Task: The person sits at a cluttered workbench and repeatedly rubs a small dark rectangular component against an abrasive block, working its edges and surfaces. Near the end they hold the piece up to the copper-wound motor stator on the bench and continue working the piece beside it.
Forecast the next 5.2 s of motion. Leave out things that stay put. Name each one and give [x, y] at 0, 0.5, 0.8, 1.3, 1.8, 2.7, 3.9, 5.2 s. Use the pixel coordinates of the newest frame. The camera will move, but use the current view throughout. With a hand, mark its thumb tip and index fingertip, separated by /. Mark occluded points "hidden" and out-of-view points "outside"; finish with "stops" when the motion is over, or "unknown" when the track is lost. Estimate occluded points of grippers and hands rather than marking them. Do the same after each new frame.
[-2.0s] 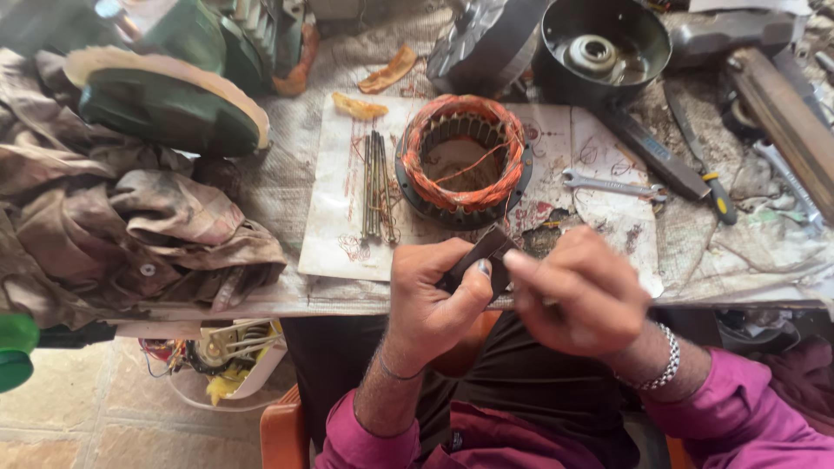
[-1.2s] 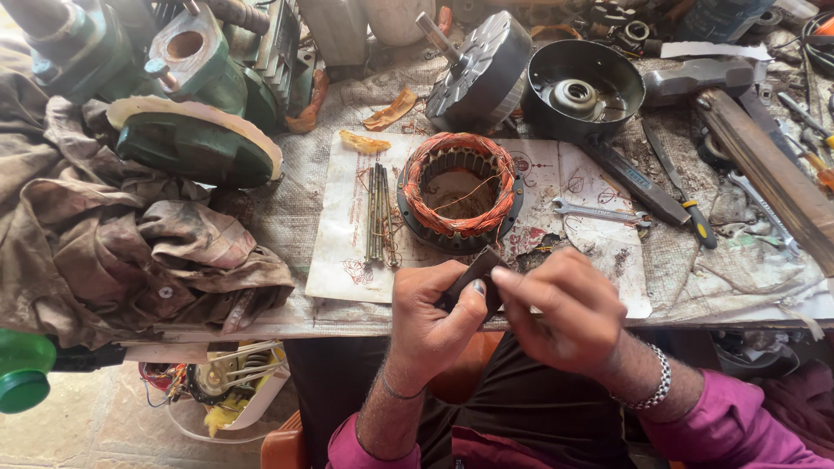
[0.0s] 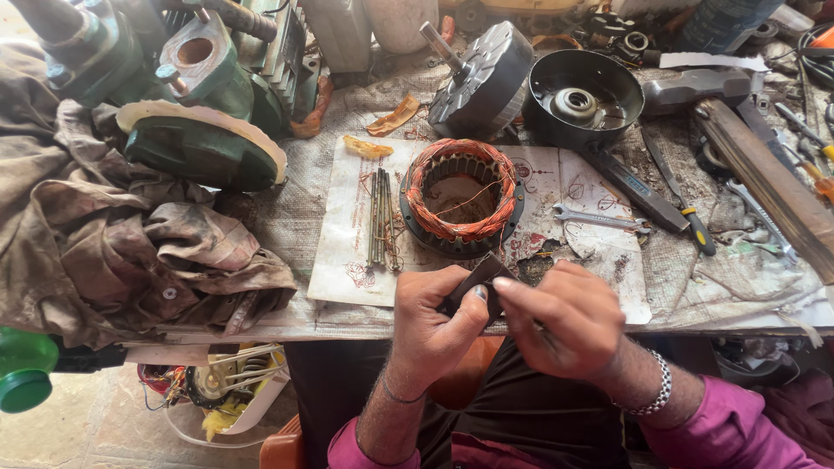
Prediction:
thin metal scraping blade: [545, 335] [543, 336] [538, 323] [540, 320] [528, 299] [507, 264] [540, 326] [517, 267]
right hand: [504, 293]/[505, 279] [504, 293]/[502, 281] [507, 287]/[507, 273] [509, 284]/[509, 270] [507, 282]/[507, 270] [518, 273]/[521, 256] [505, 295]/[503, 279] [528, 272]/[530, 257]

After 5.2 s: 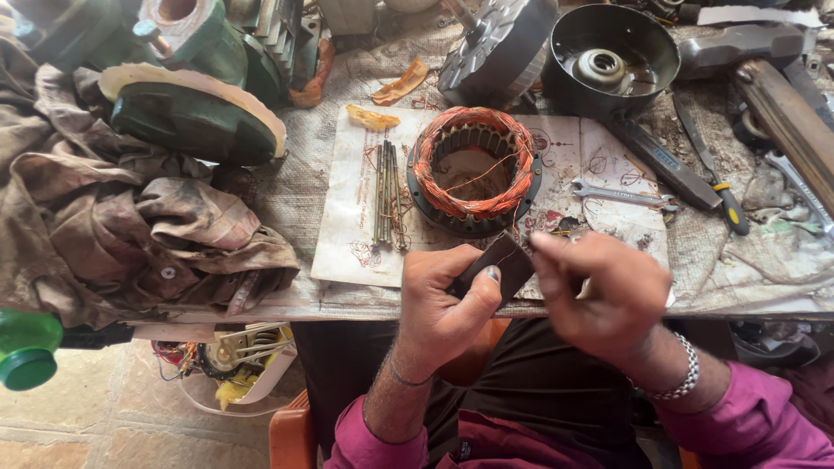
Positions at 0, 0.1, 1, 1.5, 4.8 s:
thin metal scraping blade: [529, 245] [540, 239] [533, 261] [510, 287] hidden
left hand: [493, 272]/[492, 279] [492, 273]/[494, 278] [494, 265]/[497, 273] [508, 262]/[509, 261] [504, 258]/[506, 260]
right hand: [540, 251]/[543, 235] [549, 253]/[558, 228] [544, 295]/[536, 244] [534, 311]/[525, 280] unknown

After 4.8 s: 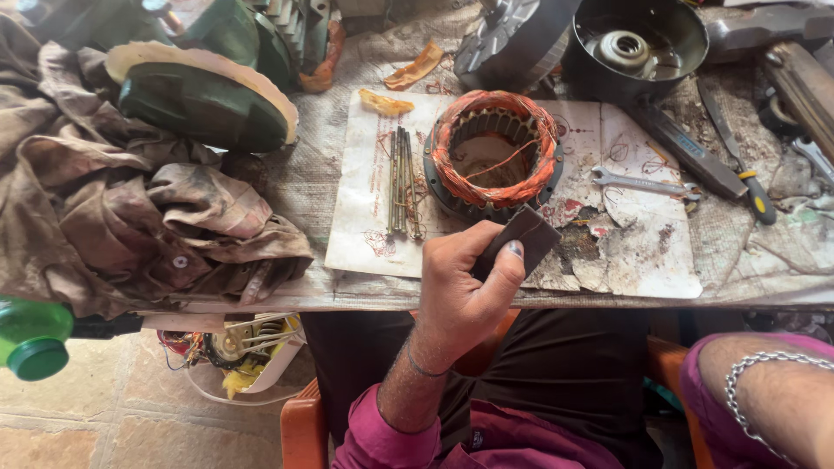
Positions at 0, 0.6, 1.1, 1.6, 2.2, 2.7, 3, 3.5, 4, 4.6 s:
thin metal scraping blade: hidden hidden hidden hidden [555, 235] [584, 300] hidden hidden hidden hidden

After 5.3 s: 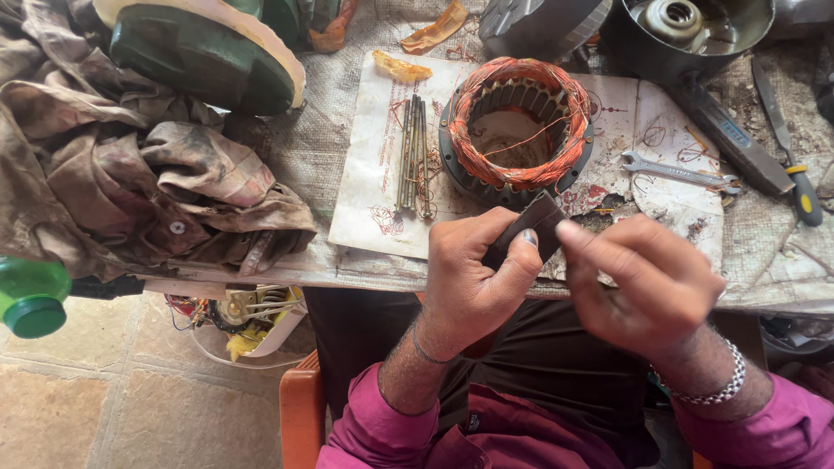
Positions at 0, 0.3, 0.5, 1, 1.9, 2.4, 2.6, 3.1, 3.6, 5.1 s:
thin metal scraping blade: hidden hidden hidden [594, 309] hidden hidden hidden [590, 295] [593, 282] [585, 306]
left hand: [532, 234]/[532, 238] [528, 236]/[531, 237] [529, 235]/[529, 238] [526, 237]/[523, 243] stops
right hand: [581, 236]/[567, 218] [579, 235]/[567, 219] [573, 237]/[561, 221] [562, 250]/[551, 234] [565, 245]/[552, 229] [553, 251]/[545, 234] [563, 242]/[555, 222] [556, 250]/[550, 237] [568, 239]/[557, 223] [560, 253]/[548, 239]

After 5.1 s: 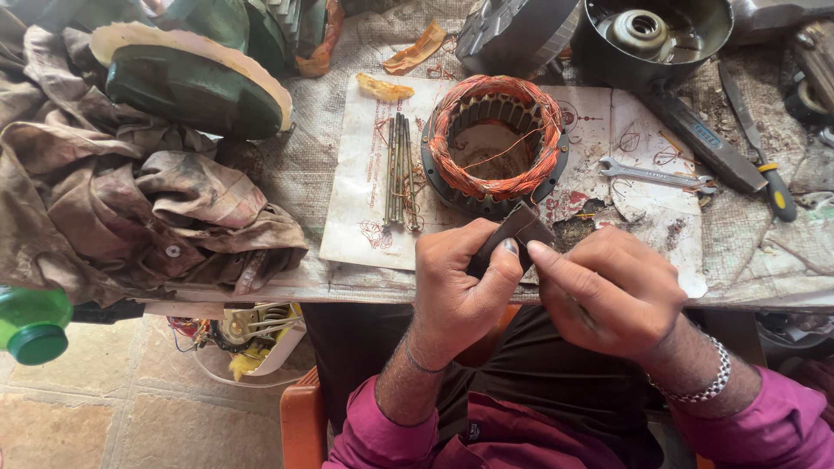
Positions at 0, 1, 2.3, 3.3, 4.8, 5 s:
dark rectangular block: [513, 237] [515, 238] [508, 262] stops
thin metal scraping blade: [579, 310] hidden [554, 233] [544, 241] [536, 246] [533, 249]
left hand: [512, 244]/[510, 253] [515, 246]/[512, 252] [504, 270]/[497, 277] stops
right hand: [552, 259]/[538, 245] [565, 241]/[555, 226] [570, 239]/[569, 221] [564, 247]/[558, 229] [564, 249]/[552, 235] [563, 255]/[546, 238]

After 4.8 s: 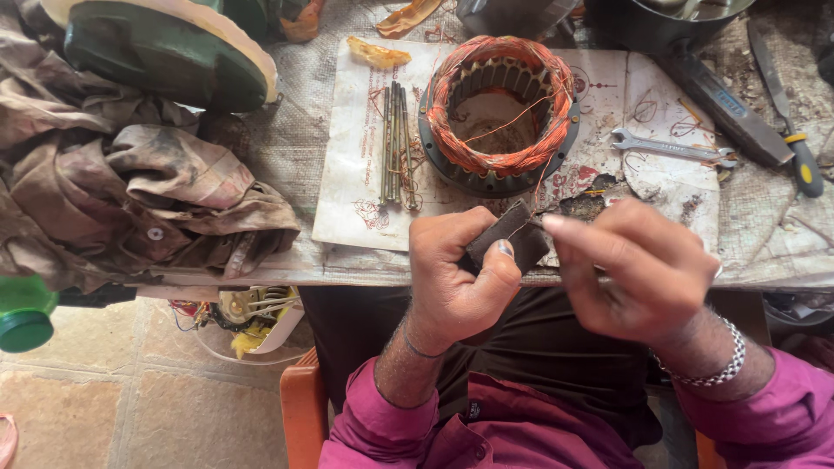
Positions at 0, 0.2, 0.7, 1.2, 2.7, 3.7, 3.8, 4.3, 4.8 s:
dark rectangular block: [506, 238] [507, 238] [506, 238] [507, 241] [528, 224] [544, 171] [545, 172] [513, 194] [516, 196]
thin metal scraping blade: [540, 224] [536, 228] [545, 218] [554, 209] [581, 172] [554, 133] stops
left hand: [504, 248]/[494, 257] [507, 248]/[497, 257] [505, 251]/[492, 259] [506, 250]/[494, 258] [520, 228]/[515, 242] [528, 192]/[522, 162] [528, 191]/[526, 161] [513, 189]/[506, 165] [514, 193]/[510, 163]
right hand: [569, 227]/[557, 212] [568, 233]/[551, 216] [572, 222]/[558, 207] [579, 214]/[571, 196] [572, 203]/[573, 191] [579, 178]/[551, 153] [578, 177]/[556, 156] [560, 190]/[554, 164] [558, 183]/[556, 160]

